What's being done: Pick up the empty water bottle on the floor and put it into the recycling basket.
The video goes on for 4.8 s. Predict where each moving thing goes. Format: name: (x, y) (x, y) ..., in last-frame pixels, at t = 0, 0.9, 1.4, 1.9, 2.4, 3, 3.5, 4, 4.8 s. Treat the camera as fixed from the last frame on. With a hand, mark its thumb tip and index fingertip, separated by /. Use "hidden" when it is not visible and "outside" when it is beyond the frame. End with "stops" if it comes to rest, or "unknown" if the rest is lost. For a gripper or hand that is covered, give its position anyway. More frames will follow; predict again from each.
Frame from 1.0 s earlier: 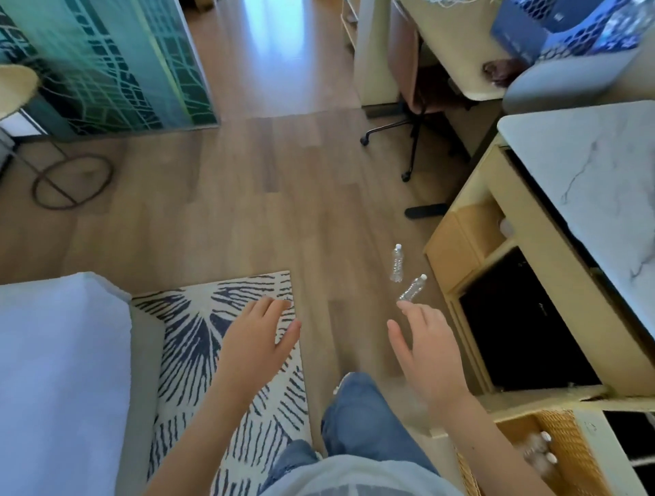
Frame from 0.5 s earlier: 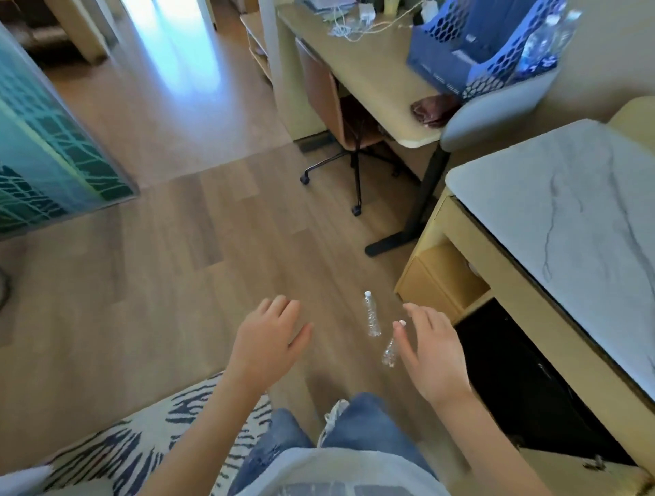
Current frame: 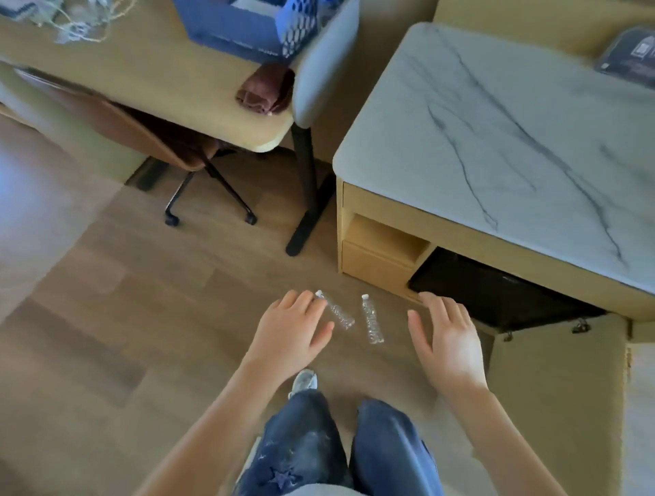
clear empty plastic water bottle: (337, 311) (337, 311) (337, 311) (340, 309) (337, 317) (332, 310) (350, 295) (585, 455) outside
clear empty plastic water bottle: (372, 319) (372, 319) (372, 319) (368, 319) (371, 320) (393, 321) (446, 339) outside hidden
left hand: (326, 323)/(316, 310) (342, 320)/(340, 316) (338, 313)/(326, 301) (345, 309)/(332, 294) (338, 321)/(334, 304) (333, 317)/(335, 300) (351, 318)/(354, 271) outside/(613, 435) unknown
right hand: (415, 312)/(424, 299) (370, 317)/(374, 312) (364, 320)/(376, 310) (362, 325)/(375, 309) (364, 324)/(377, 308) (380, 325)/(396, 316) (424, 339)/(453, 330) outside unknown

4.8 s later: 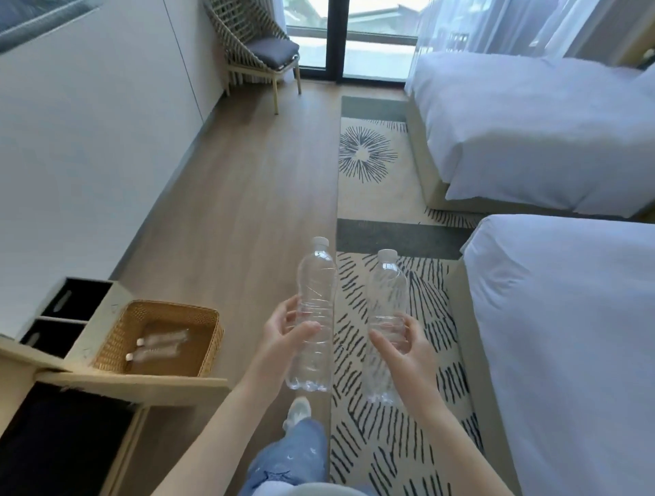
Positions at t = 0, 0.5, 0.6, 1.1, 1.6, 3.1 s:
clear empty plastic water bottle: (314, 316) (307, 163) (300, 142) (242, 127) (187, 182) (148, 349)
clear empty plastic water bottle: (385, 327) (354, 153) (344, 130) (270, 99) (191, 134) (153, 334)
left hand: (323, 329)/(308, 296) (314, 154)/(300, 156) (307, 135)/(293, 136) (248, 117)/(235, 125) (194, 166)/(176, 190) (154, 343)/(144, 349)
right hand: (367, 333)/(389, 310) (344, 159)/(358, 153) (334, 139)/(347, 131) (268, 116)/(268, 109) (195, 154)/(189, 151) (157, 341)/(153, 331)

